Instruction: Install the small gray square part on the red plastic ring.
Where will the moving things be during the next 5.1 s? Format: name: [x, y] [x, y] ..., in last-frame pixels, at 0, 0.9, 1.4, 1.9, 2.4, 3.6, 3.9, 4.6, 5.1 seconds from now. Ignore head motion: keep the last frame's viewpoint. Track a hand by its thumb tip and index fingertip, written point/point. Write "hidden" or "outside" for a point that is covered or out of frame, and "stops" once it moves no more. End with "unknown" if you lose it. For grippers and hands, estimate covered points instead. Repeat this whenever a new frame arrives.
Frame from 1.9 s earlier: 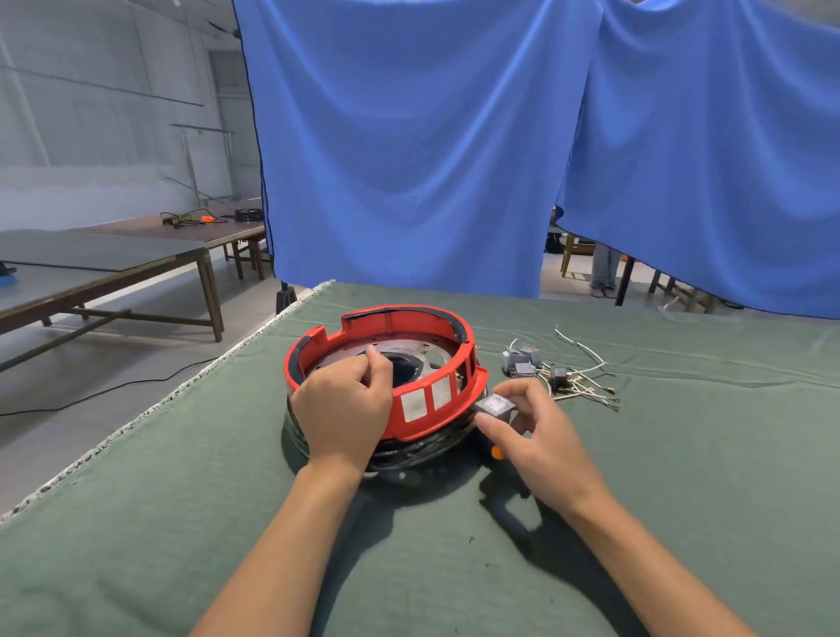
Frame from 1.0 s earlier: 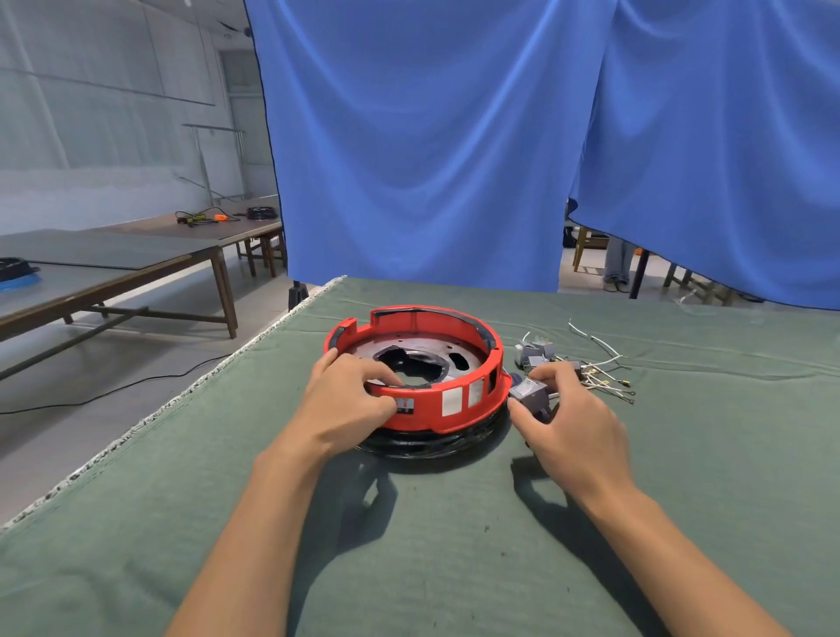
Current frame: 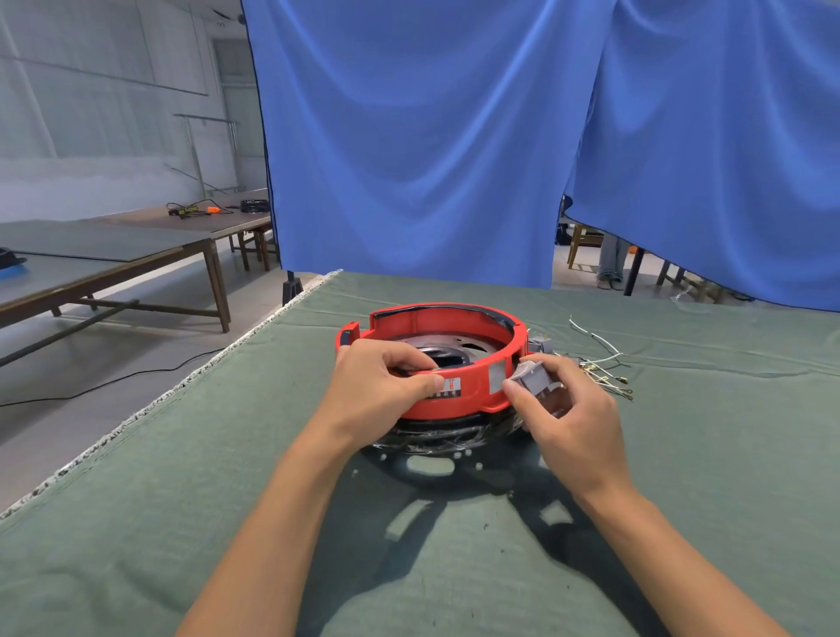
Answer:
red plastic ring on black round base: [432, 373] [415, 379] [417, 381] [418, 380] [420, 379] [427, 381] [425, 380] [431, 381] [435, 382]
small gray square switch: [535, 382] [485, 401] [481, 412] [476, 399] [477, 396] [473, 408] [473, 408] [472, 407] [469, 416]
left hand: [450, 381]/[446, 379] [435, 398]/[449, 390] [435, 397]/[446, 394] [496, 403]/[453, 391] [492, 397]/[448, 389] [468, 388]/[454, 392] [468, 387]/[453, 392] [471, 416]/[442, 395] [471, 391]/[447, 398]
right hand: [503, 383]/[516, 368] [480, 419]/[475, 378] [487, 436]/[469, 397] [479, 424]/[483, 397] [488, 402]/[488, 369] [487, 393]/[477, 377] [481, 388]/[472, 378] [473, 417]/[472, 387] [477, 397]/[474, 387]

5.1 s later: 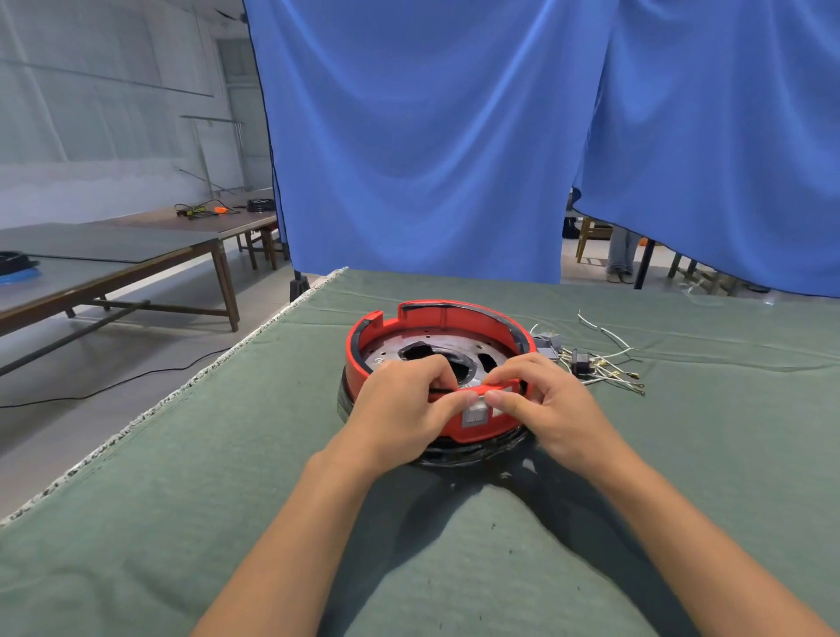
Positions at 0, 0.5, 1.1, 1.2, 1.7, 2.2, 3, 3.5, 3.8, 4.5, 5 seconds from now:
small gray square switch: hidden hidden hidden hidden [563, 352] [596, 373] [537, 393] [495, 406] [477, 423] [476, 419] [470, 418]
left hand: [477, 389]/[452, 396] [507, 374]/[491, 384] [498, 363]/[482, 383] [498, 363]/[482, 381] [495, 367]/[487, 379] [462, 375]/[456, 403] [417, 340]/[431, 367] [442, 401]/[457, 389] [462, 427]/[472, 383] [449, 410]/[465, 402] [446, 411]/[466, 395]
right hand: [483, 395]/[480, 385] [521, 380]/[511, 371] [540, 349]/[553, 344] [533, 342]/[551, 341] [564, 349]/[567, 357] [601, 361]/[581, 373] [536, 385]/[522, 392] [483, 391]/[499, 427] [455, 426]/[499, 454] [458, 417]/[491, 442] [472, 413]/[482, 422]

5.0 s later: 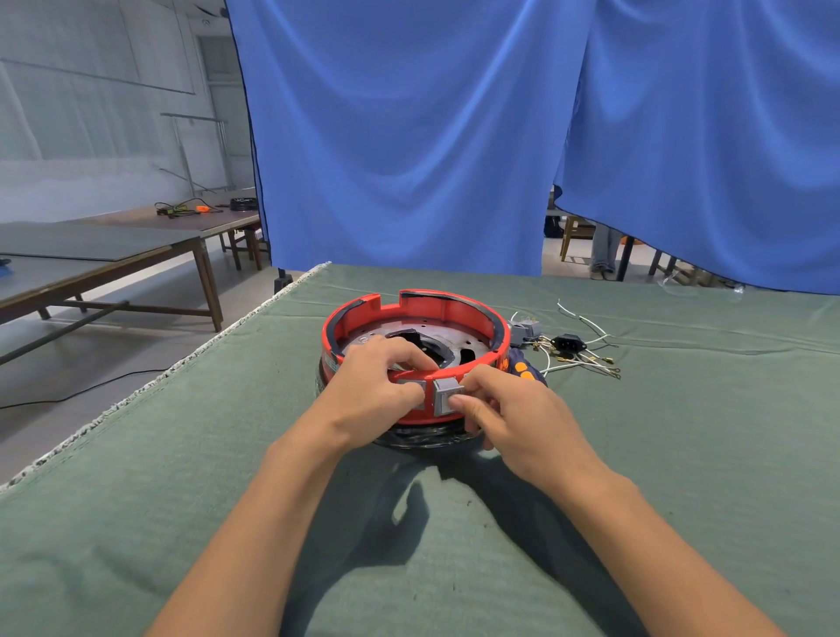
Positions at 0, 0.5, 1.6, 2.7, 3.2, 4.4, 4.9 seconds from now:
red plastic ring on black round base: [415, 366] [416, 367] [416, 365] [404, 358] [395, 340] [416, 359] [417, 361]
small gray square switch: [446, 395] [447, 393] [449, 389] hidden hidden [451, 378] [453, 379]
small gray square switch: [521, 334] [521, 334] [521, 334] [521, 334] [517, 329] [505, 361] [508, 362]
left hand: [423, 390]/[443, 375] [441, 379]/[439, 367] [439, 403]/[438, 370] [466, 354]/[450, 350] [450, 341]/[435, 339] [429, 365]/[432, 370] [429, 363]/[435, 366]
right hand: [449, 393]/[459, 401] [459, 384]/[467, 362] [465, 399]/[453, 363] [545, 356]/[538, 347] [512, 329]/[502, 311] [501, 359]/[503, 343] [497, 367]/[498, 345]

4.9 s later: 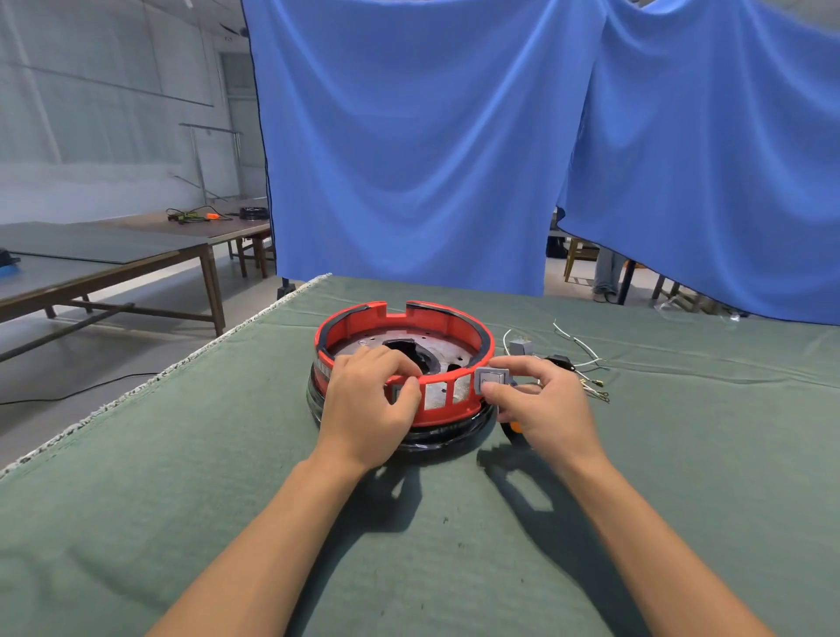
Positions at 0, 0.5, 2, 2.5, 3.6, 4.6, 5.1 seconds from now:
small gray square switch: [492, 381] [482, 367] [440, 388] [443, 390] [439, 400] stops
left hand: [412, 378]/[419, 382] [415, 379]/[427, 380] [447, 392]/[435, 367] [445, 388]/[434, 366] [440, 384]/[439, 363] [423, 400]/[438, 370] [426, 408]/[431, 375]
right hand: [481, 385]/[482, 363] [474, 372]/[486, 361] [443, 405]/[452, 399] [448, 398]/[452, 395] [453, 388]/[443, 368] [448, 405]/[442, 375] [439, 409]/[444, 377]

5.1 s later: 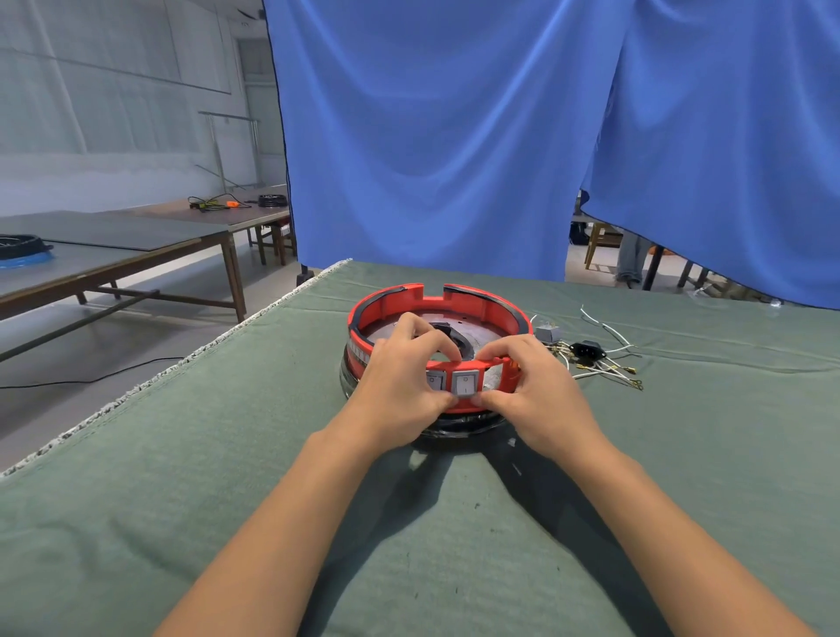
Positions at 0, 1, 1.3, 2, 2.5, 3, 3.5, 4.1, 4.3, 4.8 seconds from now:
small gray square switch: [434, 381] hidden hidden [408, 370] [402, 374] [397, 376] [400, 375] [400, 376] hidden hidden
small gray square switch: [546, 335] [546, 335] [546, 335] [548, 334] [551, 331] [558, 358] [541, 368] [530, 373] [520, 384] [506, 388]
left hand: [456, 392]/[461, 359] [477, 366]/[473, 355] [510, 343]/[468, 364] [510, 348]/[487, 359] [504, 349]/[491, 352] [503, 363]/[492, 366] [496, 370]/[509, 352] [522, 363]/[522, 361] [477, 357]/[494, 359] [479, 363]/[491, 366]
right hand: [469, 394]/[475, 362] [485, 373]/[480, 353] [534, 347]/[527, 339] [548, 329]/[561, 338] [553, 330]/[548, 334] [568, 336]/[552, 354] [545, 358]/[529, 364] [526, 345]/[522, 379] [511, 368]/[517, 384] [501, 391]/[503, 382]

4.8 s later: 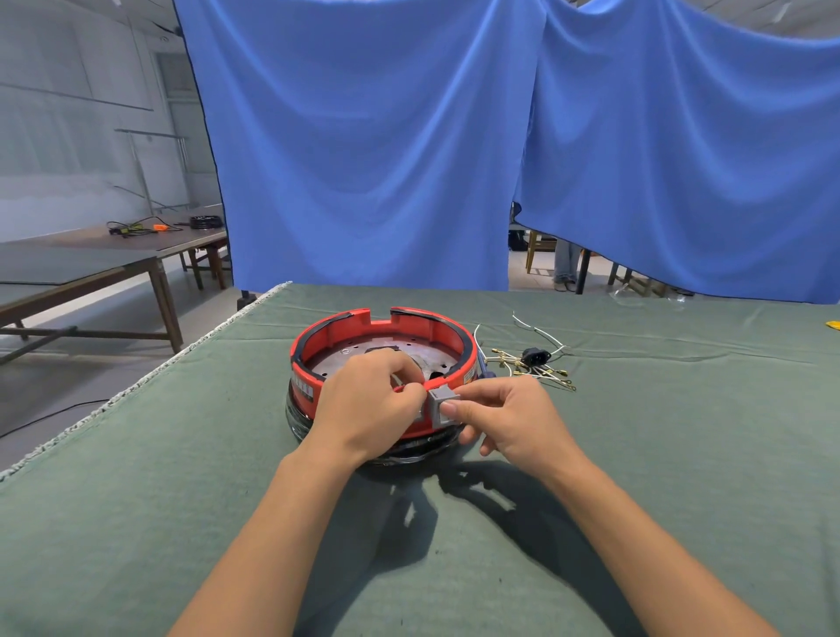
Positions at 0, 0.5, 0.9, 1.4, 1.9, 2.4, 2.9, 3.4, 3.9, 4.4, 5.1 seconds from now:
red plastic ring on black round base: [383, 385] [383, 384] [382, 384] [380, 389] [385, 389] [391, 387] [388, 388] [384, 384] [381, 382] [391, 425] [402, 414]
small gray square switch: hidden hidden hidden hidden hidden hidden [338, 411] [343, 407] [335, 403] [335, 465] hidden
small gray square switch: hidden hidden hidden hidden [412, 406] [416, 409] hidden hidden hidden [303, 461] hidden
small black power socket: [534, 357] [534, 357] [534, 357] [534, 357] [534, 357] [534, 357] [534, 357] [539, 355] [528, 364] [511, 379] [535, 391]
left hand: [413, 384]/[427, 385] [443, 394]/[421, 385] [444, 393]/[418, 388] [443, 395]/[416, 395] [444, 415]/[415, 391] [435, 418]/[418, 387] [448, 373]/[433, 387] [458, 361]/[442, 371] [448, 356]/[405, 402] [367, 398]/[362, 426] [409, 450]/[441, 432]
right hand: [439, 408]/[440, 399] [445, 402]/[452, 401] [446, 395]/[435, 363] [442, 382]/[431, 379] [444, 415]/[432, 378] [444, 420]/[436, 382] [481, 382]/[464, 369] [519, 347]/[545, 340] [520, 341]/[528, 355] [501, 347]/[515, 379] [521, 356]/[539, 394]

